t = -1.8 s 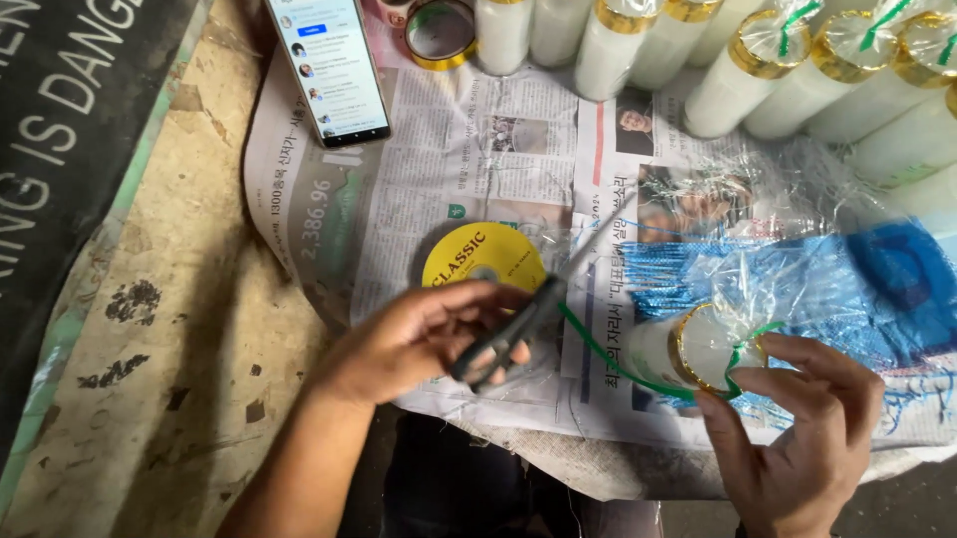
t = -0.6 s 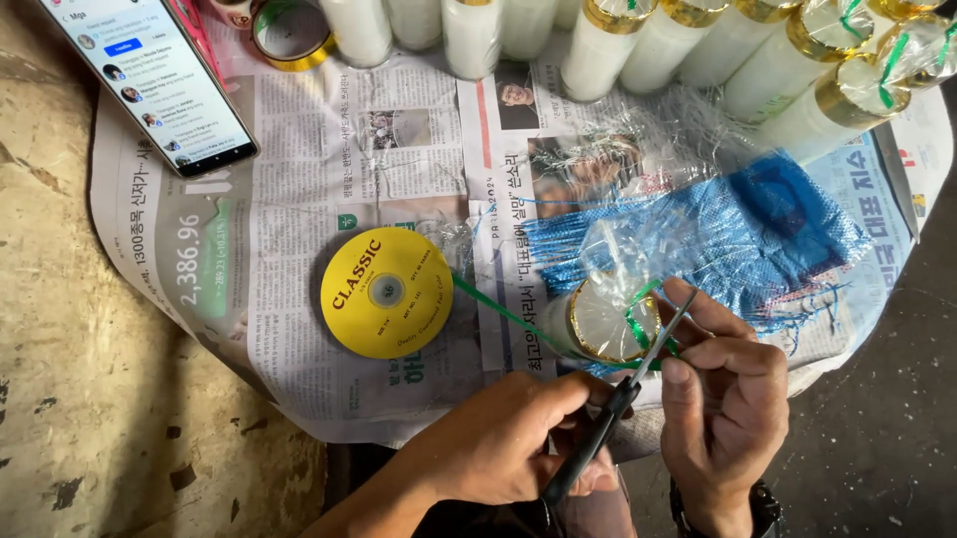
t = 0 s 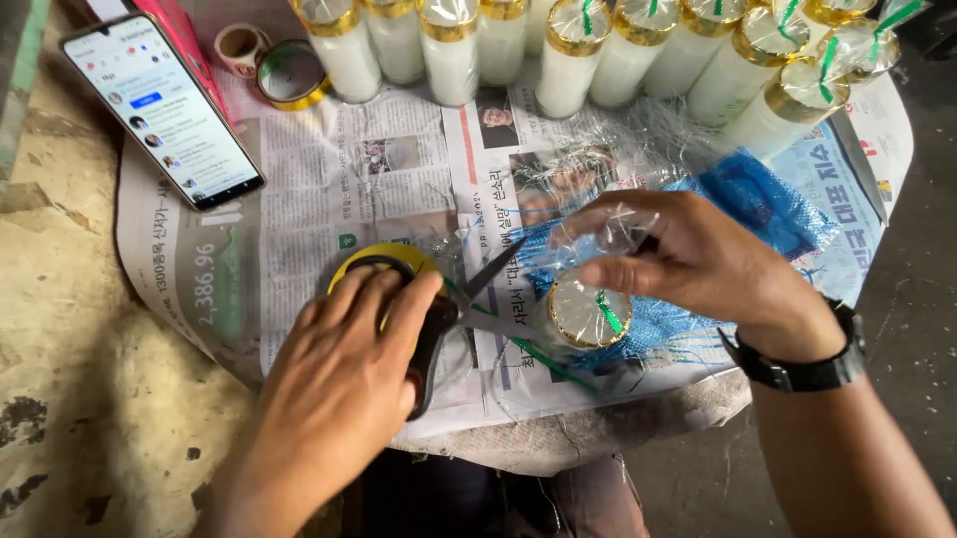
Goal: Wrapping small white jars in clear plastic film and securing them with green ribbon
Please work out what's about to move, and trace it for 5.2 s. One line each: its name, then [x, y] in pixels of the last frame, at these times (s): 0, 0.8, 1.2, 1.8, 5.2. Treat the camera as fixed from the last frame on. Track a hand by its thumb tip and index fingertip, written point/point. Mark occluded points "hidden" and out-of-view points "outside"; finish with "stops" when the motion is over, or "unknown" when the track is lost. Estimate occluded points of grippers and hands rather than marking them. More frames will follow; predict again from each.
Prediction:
black-handled scissors: [446, 308] [509, 260] [359, 195] [331, 224] [300, 273]
white jar with gold rim in clear film: [583, 311] [583, 307] [580, 315] [589, 73] [527, 97]
left hand: [403, 373]/[433, 280] [442, 301]/[478, 229] [362, 259]/[349, 198] [363, 258]/[327, 213] [263, 291]/[277, 297]
right hand: [586, 283]/[559, 245] [651, 228]/[651, 228] [668, 365]/[650, 228] [610, 60]/outside [716, 192]/[690, 207]

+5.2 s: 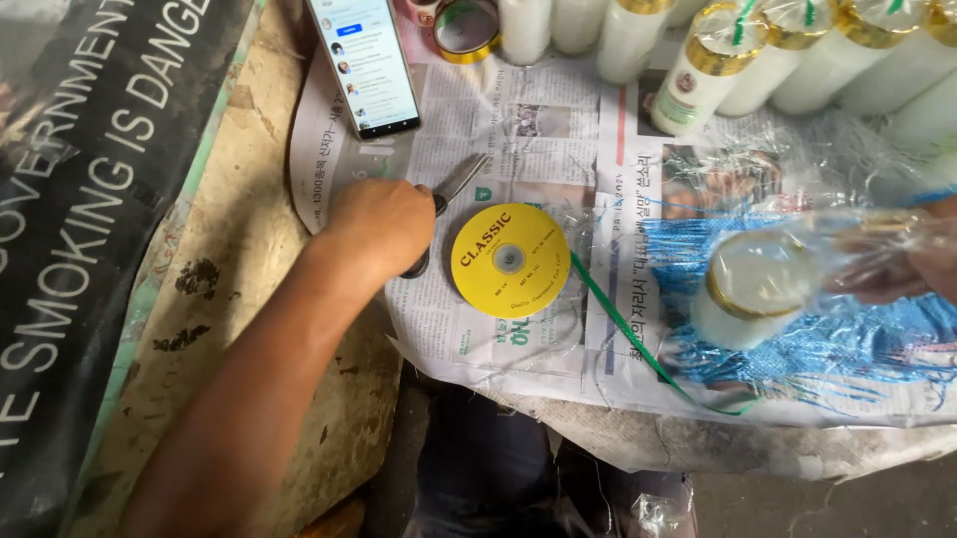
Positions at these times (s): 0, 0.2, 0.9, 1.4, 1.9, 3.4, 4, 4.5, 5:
white jar with gold rim in clear film: [751, 290] [715, 284] [704, 317] [717, 295] [725, 320] [714, 321] [710, 329] [712, 326] [711, 315]
left hand: [401, 216]/[407, 226] [430, 182]/[439, 188] [491, 95]/[494, 109] [692, 271]/[685, 213] [734, 328]/[733, 278] [733, 298]/[718, 296] [711, 319]/[711, 288] [712, 306]/[711, 302] [689, 217]/[690, 239]
right hand: [884, 225]/[843, 237] [886, 256]/[836, 264] [914, 281]/[910, 252] [706, 338]/[760, 249] [778, 362]/[765, 279] [739, 365]/[759, 290] [745, 345]/[754, 305] [733, 330]/[740, 289] [779, 306]/[749, 287]

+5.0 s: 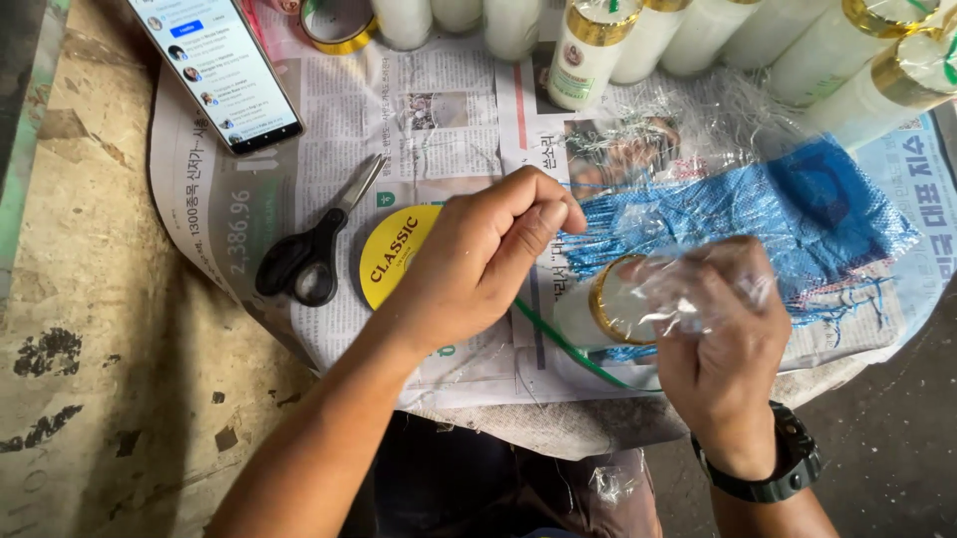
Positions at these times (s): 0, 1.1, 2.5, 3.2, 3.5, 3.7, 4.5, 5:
white jar with gold rim in clear film: [613, 305] [642, 317] [573, 449] [650, 330] [661, 329] [669, 325] [643, 319] [645, 333]
left hand: [564, 216]/[574, 236] [703, 235]/[668, 221] [671, 390]/[702, 416] [626, 313]/[615, 320] [726, 373]/[716, 359] [735, 364]/[707, 373] [643, 391]/[606, 385] [632, 375]/[590, 377]
right hand: [674, 287]/[645, 272] [676, 279]/[667, 265] [864, 378]/[883, 357] [696, 259]/[687, 309] [695, 288]/[650, 267] [689, 286]/[684, 328] [688, 289]/[678, 317] [791, 294]/[803, 243]

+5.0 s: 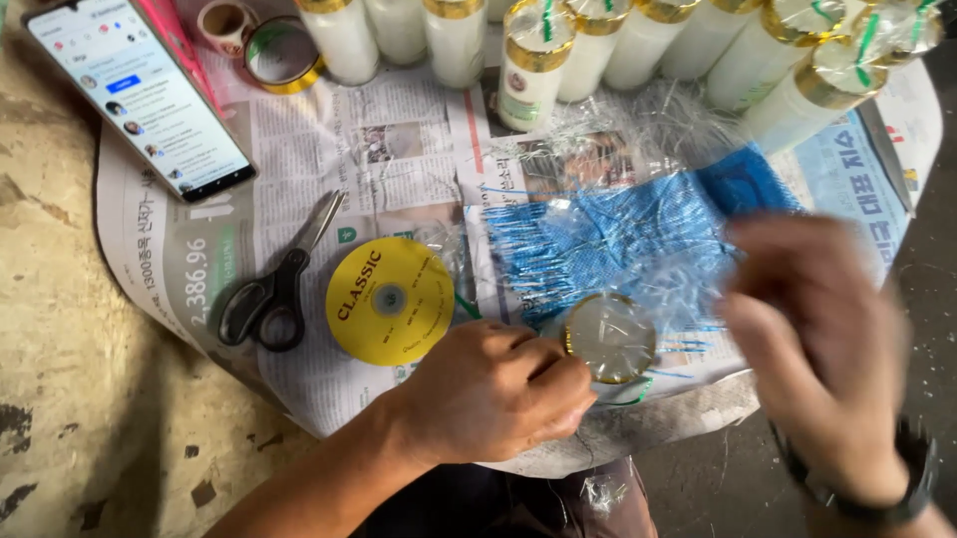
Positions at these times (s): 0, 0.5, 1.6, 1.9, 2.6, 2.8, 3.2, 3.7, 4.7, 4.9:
white jar with gold rim in clear film: [598, 339] [577, 332] [609, 334] [600, 323] [616, 327] [615, 329] [597, 323] stops
left hand: [588, 383]/[547, 389] [625, 446]/[589, 446] [616, 334]/[618, 331] [650, 287]/[634, 293] [630, 302]/[618, 311] [635, 306]/[623, 319] [607, 302]/[586, 303] [536, 247]/[508, 202] [571, 290]/[564, 296] [574, 287]/[564, 296]
right hand: [726, 291]/[733, 241] [623, 340]/[588, 334] [625, 297]/[616, 311] [637, 289]/[624, 291] [665, 323]/[666, 290] [631, 325]/[663, 308] [694, 351]/[697, 354] [700, 394]/[685, 378] [663, 391]/[660, 373] [690, 397]/[696, 383]

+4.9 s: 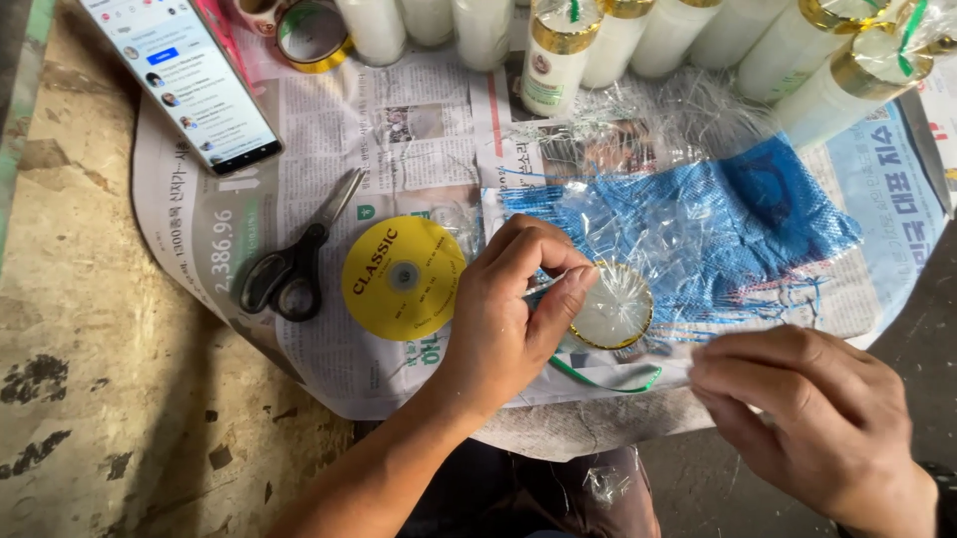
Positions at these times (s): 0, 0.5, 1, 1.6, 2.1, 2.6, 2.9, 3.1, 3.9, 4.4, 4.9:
black-handled scissors: [307, 245] [307, 245] [307, 245] [307, 245] [307, 245] [307, 245] [307, 245] [307, 245] [314, 237] [297, 242] [220, 235]
white jar with gold rim in clear film: [601, 308] [599, 310] [600, 308] [606, 310] [616, 319] [618, 320] [620, 321] [622, 314] [596, 310] stops
left hand: [587, 269]/[577, 278] [584, 272]/[574, 280] [587, 266]/[574, 272] [598, 292]/[603, 300] [664, 278]/[641, 252] [654, 301]/[638, 303] [664, 310]/[648, 310] [654, 310]/[638, 308] [334, 251]/[312, 226] [297, 296]/[265, 259] [240, 304]/[253, 217]
right hand: [700, 386]/[707, 372] [664, 430]/[668, 422] [682, 346]/[632, 324] [637, 281]/[630, 284] [671, 313]/[672, 299] [705, 294]/[698, 306] [662, 313]/[681, 303] [674, 324]/[683, 326] [719, 326]/[710, 317] [572, 309]/[570, 297] [555, 286]/[533, 279]

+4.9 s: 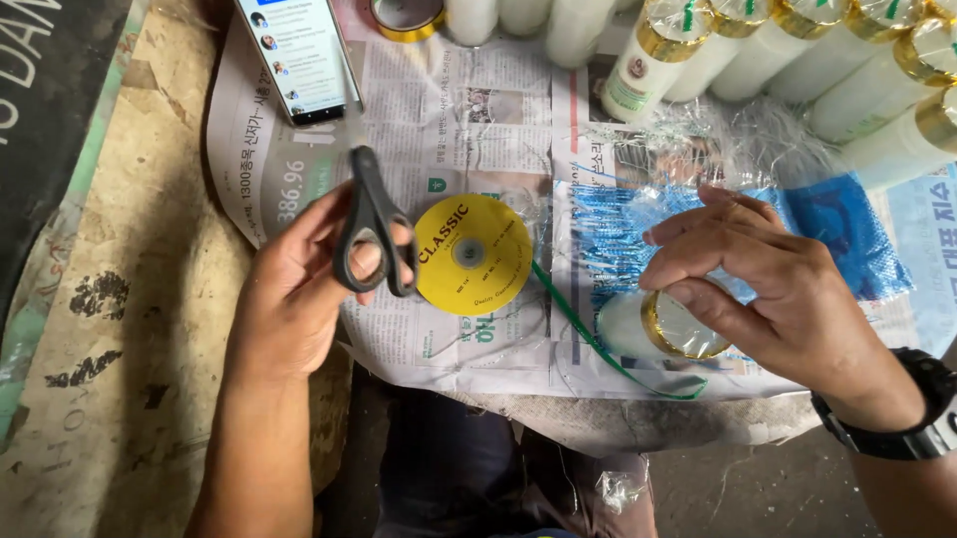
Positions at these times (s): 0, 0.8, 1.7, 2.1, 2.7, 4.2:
black-handled scissors: [368, 187] [658, 306] [432, 201] [442, 197] stops
white jar with gold rim in clear film: [665, 321] [675, 328] [699, 327] [699, 327] [699, 327] [721, 314]
yellow ribbon spool: [468, 254] [468, 254] [468, 254] [468, 254] [468, 254] [484, 282]
green ribbon: [595, 345] [595, 345] [598, 346] [598, 300] [690, 329] [710, 311]
left hand: [370, 258]/[379, 176] [581, 327]/[630, 270] [424, 253]/[414, 225] [749, 414]/[774, 385] [773, 337]/[751, 342] [742, 344]/[742, 342]
right hand: [676, 289]/[655, 279] [805, 361]/[803, 344] [711, 398]/[711, 400] [740, 430]/[753, 417] [814, 325]/[813, 329] [737, 321]/[721, 294]

